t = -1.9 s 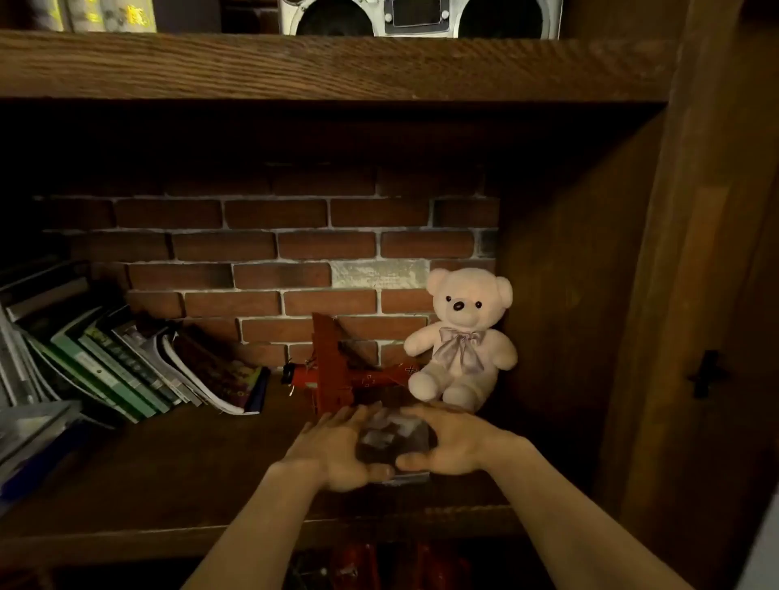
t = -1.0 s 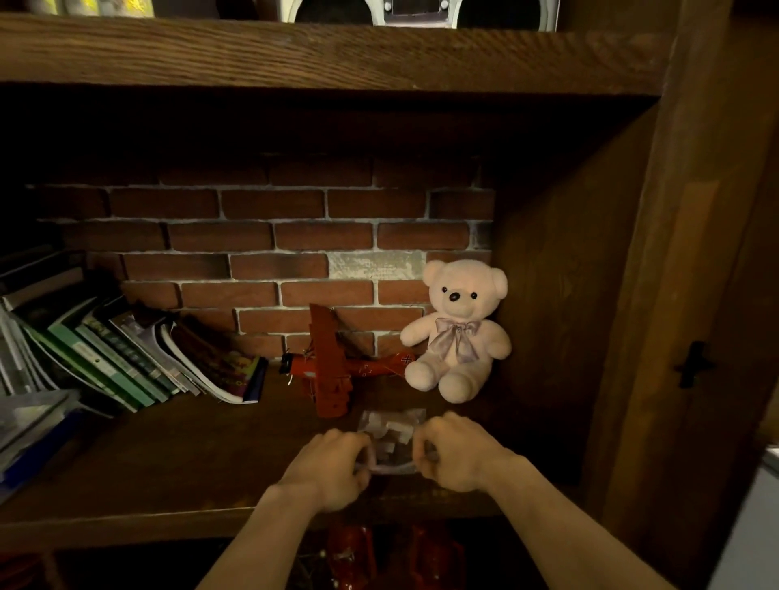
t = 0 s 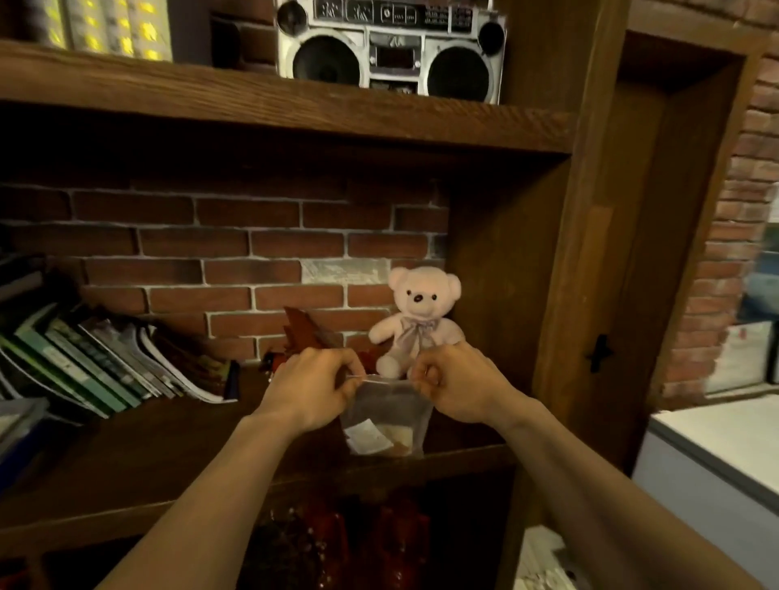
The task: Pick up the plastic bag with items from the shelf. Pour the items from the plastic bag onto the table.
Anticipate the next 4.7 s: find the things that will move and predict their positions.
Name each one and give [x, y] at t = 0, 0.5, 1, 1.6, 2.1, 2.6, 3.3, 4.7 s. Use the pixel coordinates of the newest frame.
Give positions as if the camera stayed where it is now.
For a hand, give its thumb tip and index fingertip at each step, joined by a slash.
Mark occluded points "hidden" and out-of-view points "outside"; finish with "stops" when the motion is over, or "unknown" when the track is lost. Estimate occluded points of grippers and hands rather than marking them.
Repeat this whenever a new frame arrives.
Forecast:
clear plastic zip bag: [387, 418] [515, 497] outside hidden hidden hidden hidden hidden
bunch of white and brown sachets: [379, 438] [509, 537] outside hidden hidden hidden hidden hidden
left hand: [358, 377]/[360, 376] [480, 409]/[481, 410] outside unknown
right hand: [419, 380]/[415, 386] [564, 427]/[545, 422] outside unknown

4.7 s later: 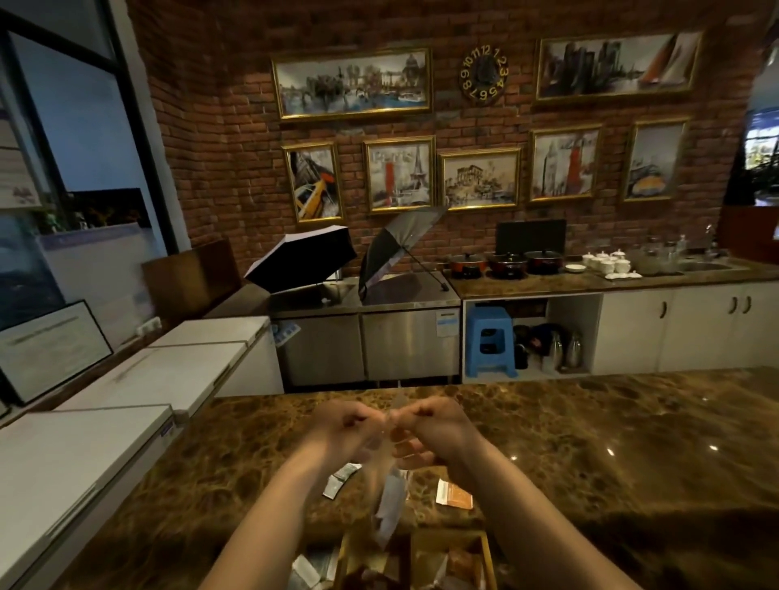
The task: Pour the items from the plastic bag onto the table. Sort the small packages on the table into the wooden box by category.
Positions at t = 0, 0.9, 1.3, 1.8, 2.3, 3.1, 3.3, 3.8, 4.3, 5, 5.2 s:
clear plastic zip bag: [388, 474] [371, 447] [379, 444] [366, 438] [391, 428] [394, 512] [390, 515] [379, 515] [380, 497] [458, 499] [467, 512]
bunch of white and brown sachets: [391, 505] [382, 481] [390, 476] [348, 471] [427, 464] [414, 494] [408, 492] [396, 470] [398, 447] [462, 464] [469, 537]
left hand: [380, 427]/[383, 428] [379, 404]/[379, 403] [328, 399]/[330, 409] [339, 382]/[347, 382] [335, 407]/[353, 409] [398, 492]/[394, 451] [393, 484]/[386, 470] [380, 471]/[377, 457] [386, 471]/[379, 436] [449, 474]/[446, 454] [453, 482]/[451, 466]
right hand: [393, 416]/[390, 427] [375, 399]/[370, 405] [420, 398]/[410, 405] [428, 438]/[417, 446] [442, 465]/[429, 463] [414, 476]/[415, 472] [406, 469]/[407, 469] [396, 457]/[395, 452] [397, 437]/[402, 438] [461, 449]/[461, 444] [472, 460]/[469, 457]

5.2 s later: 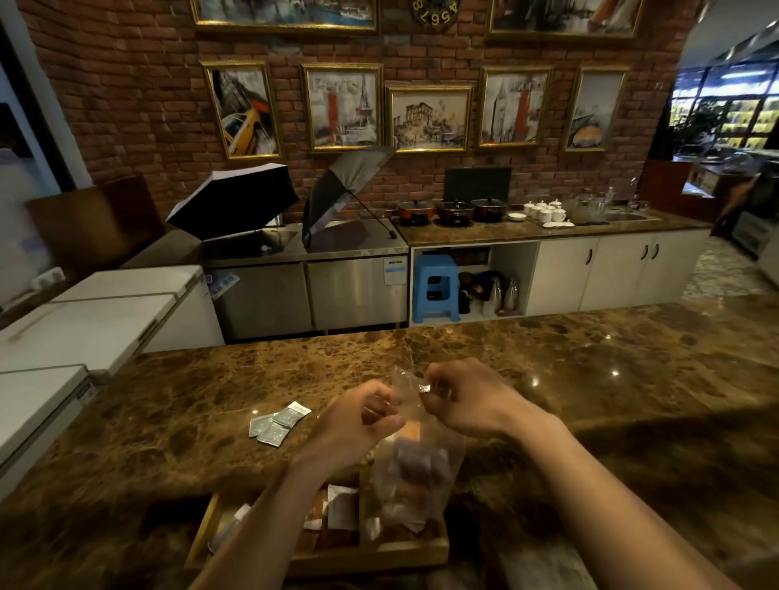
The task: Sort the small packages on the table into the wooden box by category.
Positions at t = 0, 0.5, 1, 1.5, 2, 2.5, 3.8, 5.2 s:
clear plastic zip bag: [416, 448] [411, 420] [410, 405] [409, 404] [485, 405] [574, 453] [620, 501] [620, 501]
bunch of white and brown sachets: [416, 468] [398, 501] stops
bunch of orange and white sachets: [345, 423] [345, 423] [345, 423] [345, 423] [345, 423] [345, 423] [345, 423] [273, 407]
orange and white sachet: [408, 431] [408, 431] [408, 431] [408, 431] [408, 431] [408, 431] [408, 431] [325, 425]
left hand: [402, 420]/[399, 404] [407, 435]/[393, 389] [374, 445]/[371, 389] [379, 402]/[357, 359] [461, 398]/[442, 351] [567, 432]/[557, 408] [397, 403]/[392, 389] [279, 413]/[271, 409]
right hand: [421, 397]/[418, 395] [422, 369]/[422, 372] [441, 352]/[439, 355] [468, 355]/[472, 344] [565, 372]/[565, 366] [655, 431]/[664, 422] [477, 421]/[476, 408] [329, 424]/[325, 413]

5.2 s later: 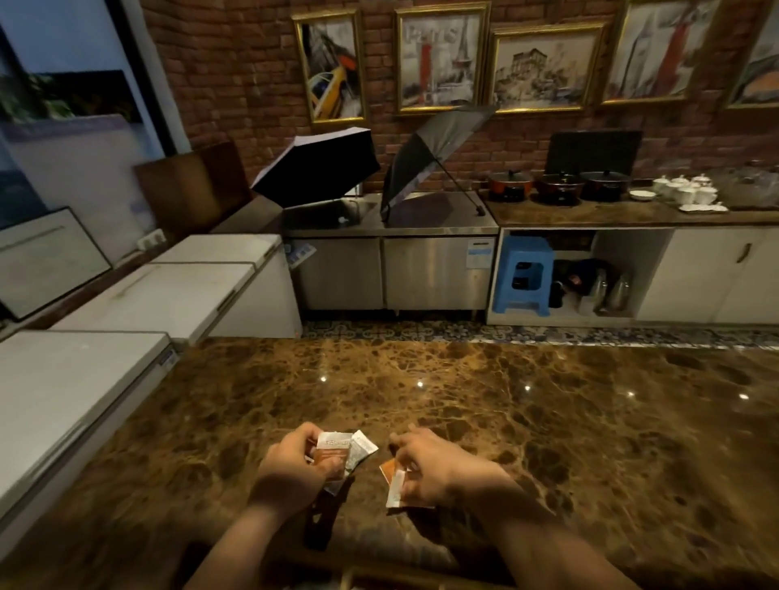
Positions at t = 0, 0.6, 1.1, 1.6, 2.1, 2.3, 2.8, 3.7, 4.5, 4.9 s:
bunch of orange and white sachets: [331, 453] [327, 456] [371, 481] [404, 587] outside outside stops
orange and white sachet: [394, 482] [422, 493] [465, 491] [494, 546] outside outside outside stops
bunch of grey-green sachets: [357, 451] [357, 451] [357, 451] [357, 451] [357, 451] [357, 451] [357, 451] [322, 472] [278, 455] [276, 477]
grey-green sachet: hidden hidden hidden hidden hidden hidden hidden [349, 459] [368, 480] [360, 491]
left hand: [338, 464]/[328, 458] [330, 466]/[322, 460] [373, 506]/[366, 470] outside/[405, 558] outside/[415, 584] outside outside/[416, 586] [323, 478]/[312, 456] [278, 463]/[275, 463] [281, 482]/[274, 465]
right hand: [400, 487]/[395, 464] [427, 505]/[422, 483] [466, 493]/[461, 479] [489, 566]/[488, 526] outside/[484, 573] outside [457, 577]/[453, 556] [353, 456]/[338, 430] [367, 472]/[368, 465] [380, 476]/[359, 476]

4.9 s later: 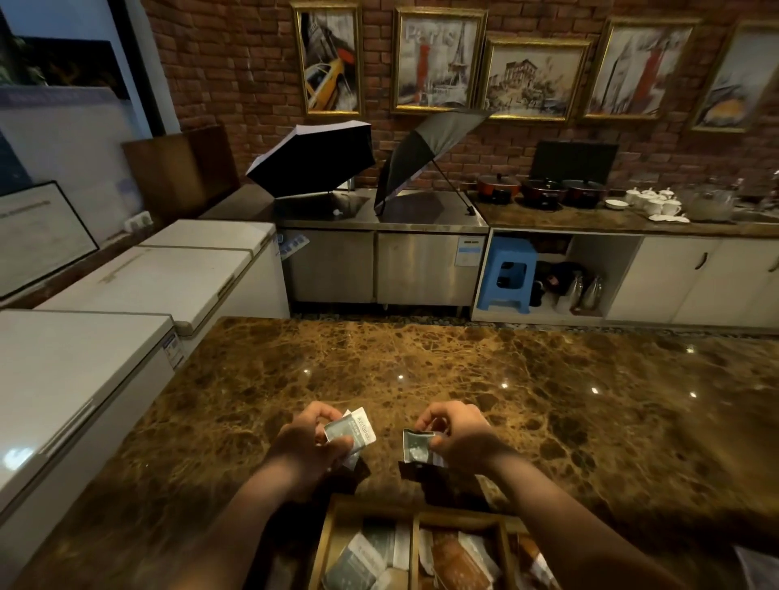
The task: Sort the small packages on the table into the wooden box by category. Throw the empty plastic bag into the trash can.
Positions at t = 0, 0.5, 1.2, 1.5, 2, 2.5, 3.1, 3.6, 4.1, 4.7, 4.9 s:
clear plastic zip bag: [760, 569] [760, 569] [760, 569] [760, 569] [760, 569] [760, 569] [760, 569] [760, 569] outside outside outside
bunch of grey-green sachets: [349, 434] [375, 552] [370, 574] [366, 563] [375, 587] [375, 587] hidden hidden hidden hidden hidden
grey-green sachet: [421, 448] [438, 474] [409, 507] [412, 503] [406, 503] [381, 552] hidden hidden hidden hidden hidden
left hand: [348, 441]/[342, 425] [372, 551]/[368, 521] [348, 529]/[352, 516] [342, 511]/[354, 513] [360, 516]/[353, 509] [366, 477]/[360, 453] [534, 486]/[500, 401] outside/[763, 456] outside outside outside
right hand: [437, 435]/[421, 434] [449, 451]/[434, 443] [419, 474]/[402, 478] [427, 472]/[404, 470] [420, 473]/[397, 470] [423, 472]/[422, 454] [582, 499]/[610, 419] outside outside outside outside

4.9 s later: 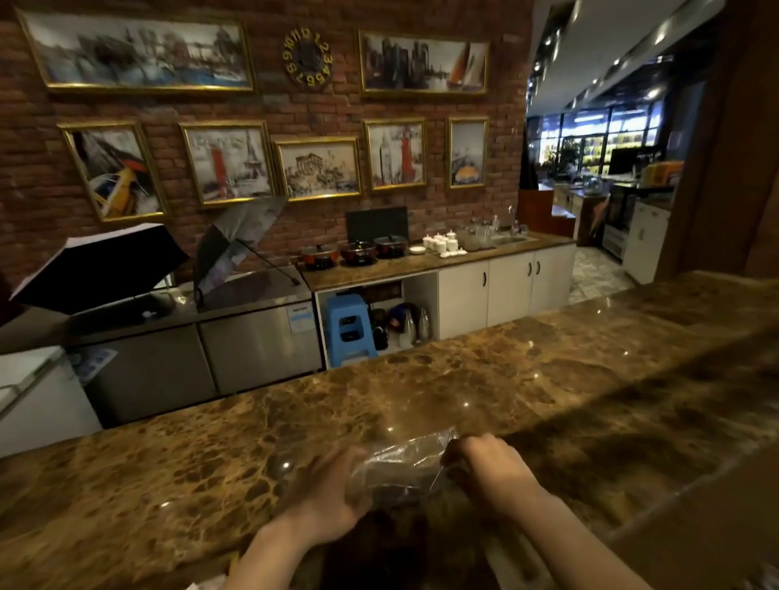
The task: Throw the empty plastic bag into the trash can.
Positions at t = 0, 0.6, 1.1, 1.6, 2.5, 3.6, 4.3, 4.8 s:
clear plastic zip bag: [404, 467] [305, 280] [270, 283] outside hidden hidden hidden hidden
left hand: [382, 501]/[376, 451] [315, 313]/[314, 268] [277, 322]/[269, 274] outside unknown
right hand: [453, 467]/[441, 457] [405, 295]/[398, 287] [375, 295]/[364, 284] outside unknown

